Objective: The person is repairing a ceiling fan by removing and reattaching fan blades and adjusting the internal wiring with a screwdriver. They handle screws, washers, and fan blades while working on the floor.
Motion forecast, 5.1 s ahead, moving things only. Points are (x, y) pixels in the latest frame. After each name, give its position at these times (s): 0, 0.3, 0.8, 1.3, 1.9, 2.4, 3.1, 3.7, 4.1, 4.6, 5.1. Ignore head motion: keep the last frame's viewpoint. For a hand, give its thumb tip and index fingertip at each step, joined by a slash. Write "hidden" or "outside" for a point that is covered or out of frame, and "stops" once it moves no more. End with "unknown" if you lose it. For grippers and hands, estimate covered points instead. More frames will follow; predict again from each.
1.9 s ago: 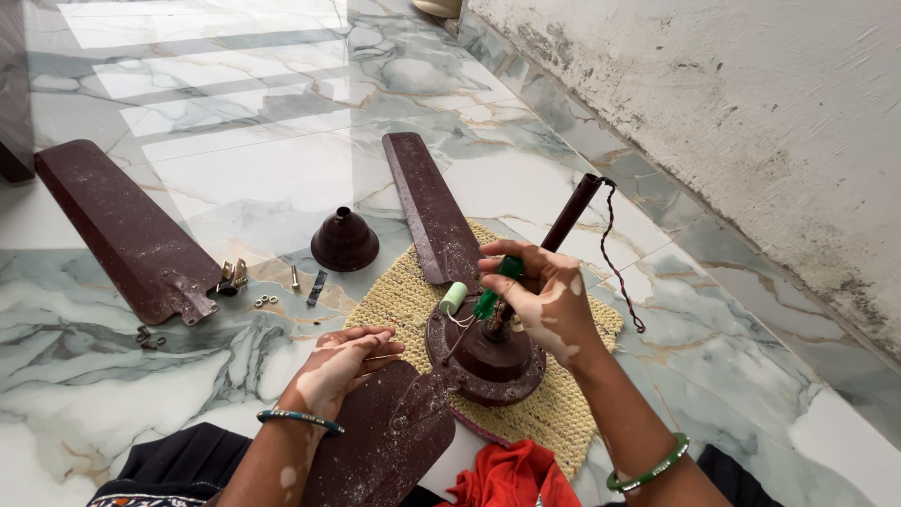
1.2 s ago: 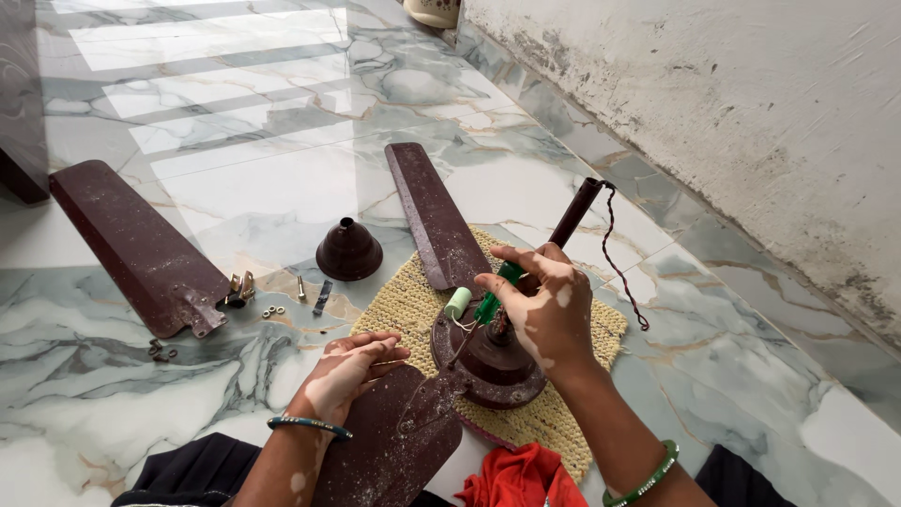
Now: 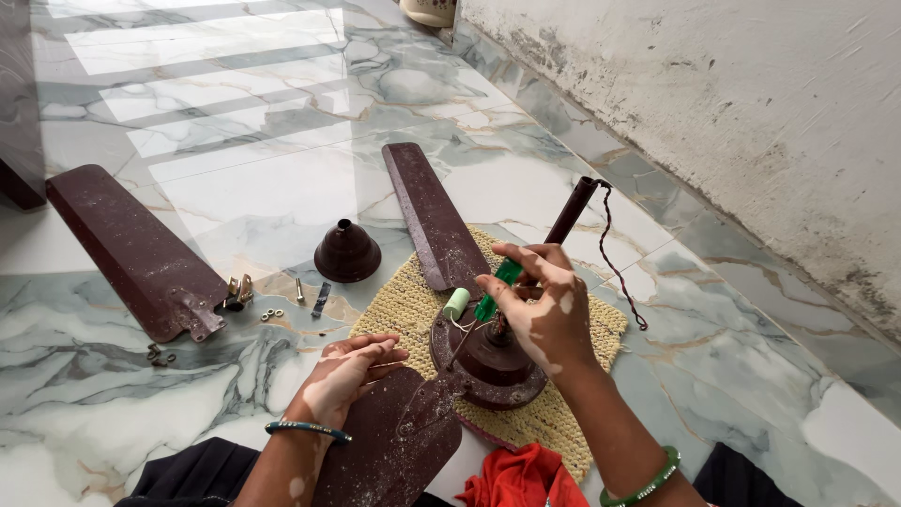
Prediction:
right hand: (484, 284)/(495, 250) (491, 284)/(496, 253) (474, 285)/(471, 247) (489, 279)/(480, 255) (479, 276)/(496, 258) (486, 275)/(482, 247) (488, 271)/(484, 252) (479, 271)/(482, 252) (488, 271)/(488, 249) (494, 268)/(486, 249) (493, 269)/(493, 244)

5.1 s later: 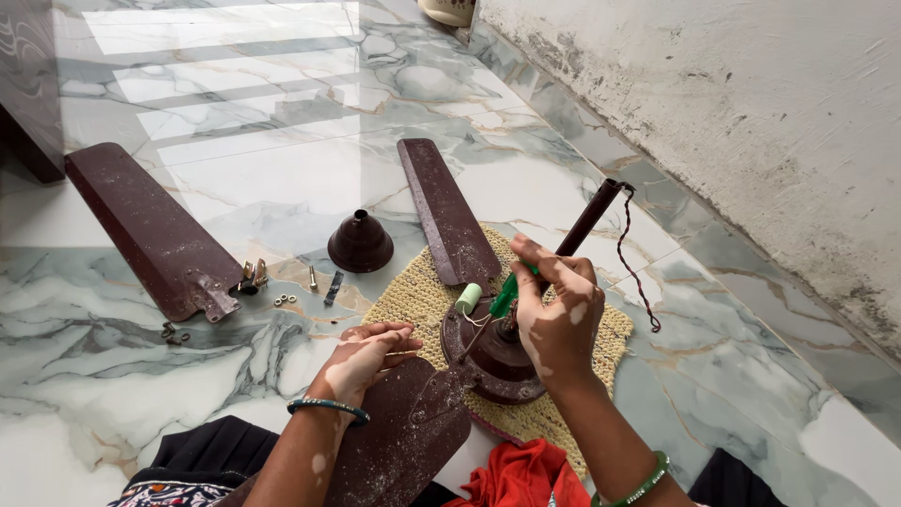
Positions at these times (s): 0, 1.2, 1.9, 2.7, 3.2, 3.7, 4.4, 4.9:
right hand: (514, 267)/(516, 242) (514, 274)/(515, 250) (512, 269)/(516, 248) (516, 270)/(516, 249) (505, 269)/(512, 251) (495, 271)/(502, 252) stops

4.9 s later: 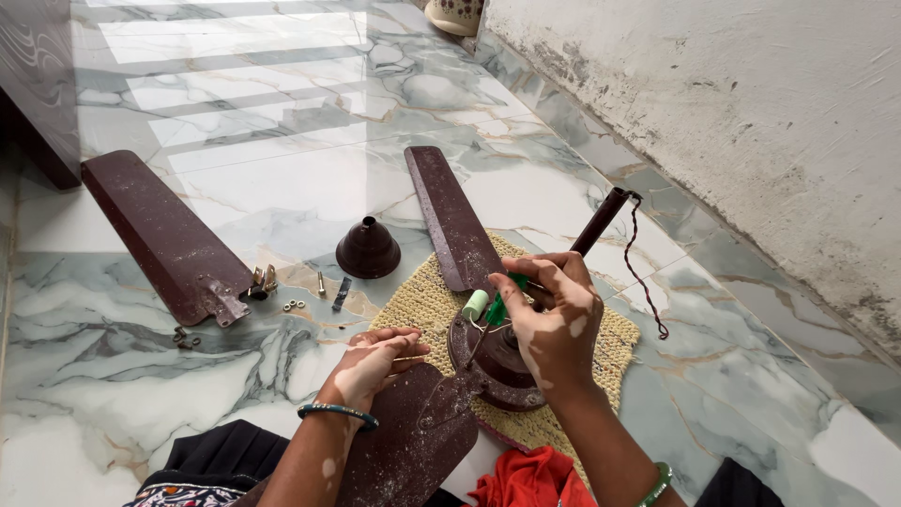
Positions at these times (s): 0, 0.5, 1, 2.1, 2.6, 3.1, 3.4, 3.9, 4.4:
right hand: (502, 279)/(506, 261) (513, 275)/(515, 251) (519, 269)/(524, 253) (531, 272)/(534, 248) (520, 272)/(530, 260) (513, 275)/(525, 262) (525, 273)/(527, 250) (498, 274)/(512, 265) (519, 272)/(526, 253)

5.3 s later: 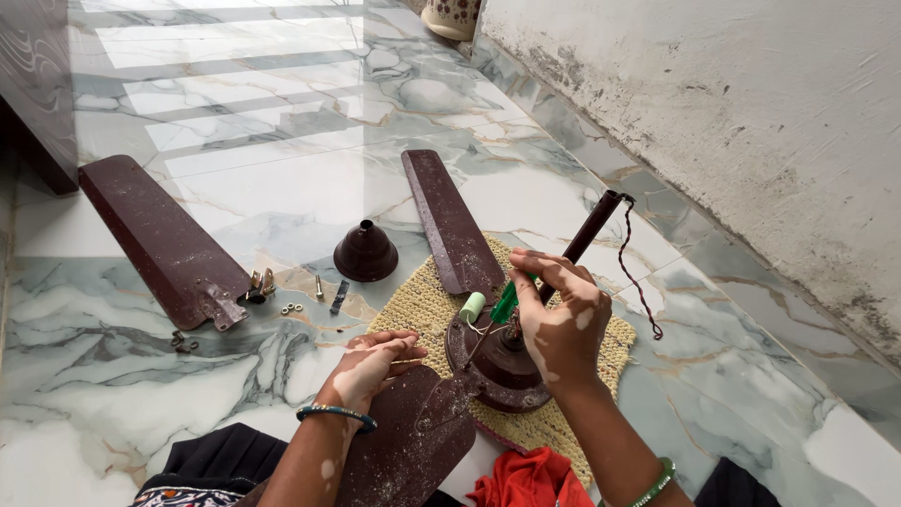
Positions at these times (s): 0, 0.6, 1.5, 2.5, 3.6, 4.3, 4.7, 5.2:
green-handled screwdriver: (501, 311) (504, 310) (502, 311) (506, 311) (465, 345) (505, 342) (504, 353) (504, 353)
right hand: (515, 272)/(515, 259) (519, 268)/(522, 253) (518, 275)/(524, 255) (510, 277)/(532, 265) (500, 342)/(511, 303) (555, 366)/(556, 358) (523, 379)/(543, 373) (510, 366)/(529, 357)

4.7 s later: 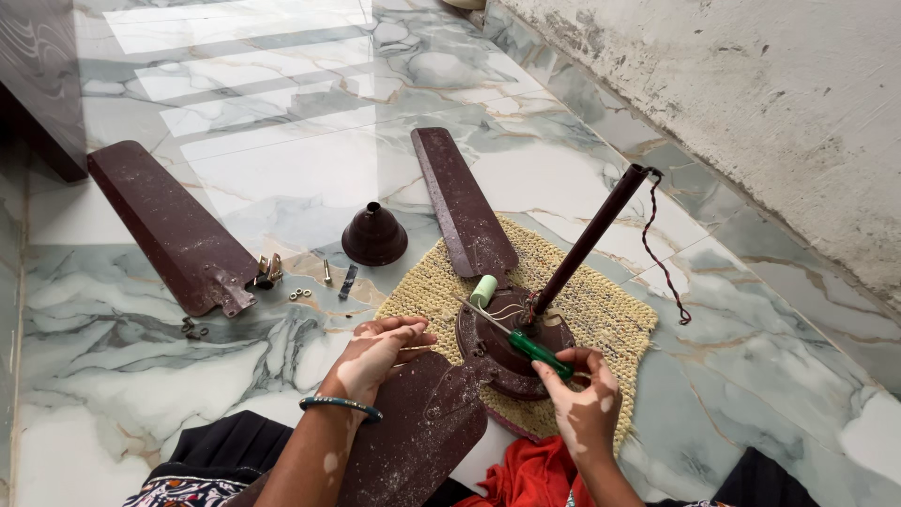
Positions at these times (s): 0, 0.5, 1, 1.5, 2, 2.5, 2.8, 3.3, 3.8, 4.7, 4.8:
small dark screw: (477, 349) (477, 349) (479, 351) (444, 336) hidden hidden hidden hidden hidden (223, 346) (240, 344)
small metal washer: hidden hidden hidden hidden (417, 329) (396, 345) hidden hidden hidden (226, 363) (226, 363)
left hand: (414, 324)/(428, 323) (416, 325)/(427, 323) (415, 323)/(427, 322) (405, 319)/(423, 319) (399, 323)/(419, 321) (389, 319)/(410, 315) (393, 319)/(414, 316) (326, 286)/(341, 281) (138, 376)/(163, 356) (171, 352)/(168, 348) (157, 347)/(164, 342)
right hand: (540, 367)/(561, 361) (526, 354)/(546, 345) (489, 354)/(476, 337) (444, 343)/(452, 335) (482, 329)/(479, 329) (483, 354)/(482, 350) (453, 331)/(454, 331) (381, 290)/(376, 284) (231, 350)/(224, 347) (219, 339)/(215, 341) (228, 324)/(222, 328)

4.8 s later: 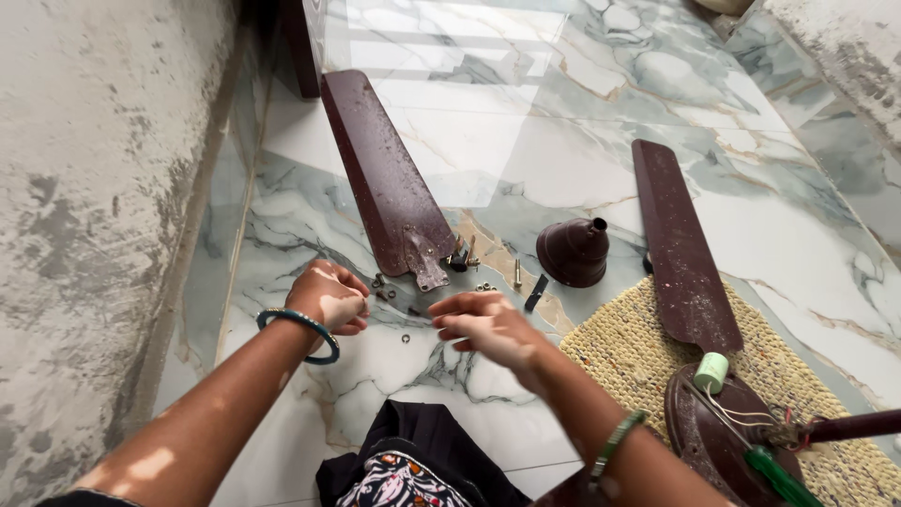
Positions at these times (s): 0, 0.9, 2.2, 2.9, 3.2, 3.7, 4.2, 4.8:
green-handled screwdriver: (757, 458) hidden (736, 452) (855, 497) (862, 506) (863, 506) (860, 506) (810, 471)
left hand: (364, 303)/(368, 298) (786, 327)/(769, 366) (675, 417)/(666, 410) (597, 366)/(607, 369) (597, 368)/(609, 371) (682, 415)/(684, 409) (765, 492)/(790, 462) (777, 489)/(786, 471)
right hand: (448, 317)/(433, 313) outside outside outside outside outside outside outside

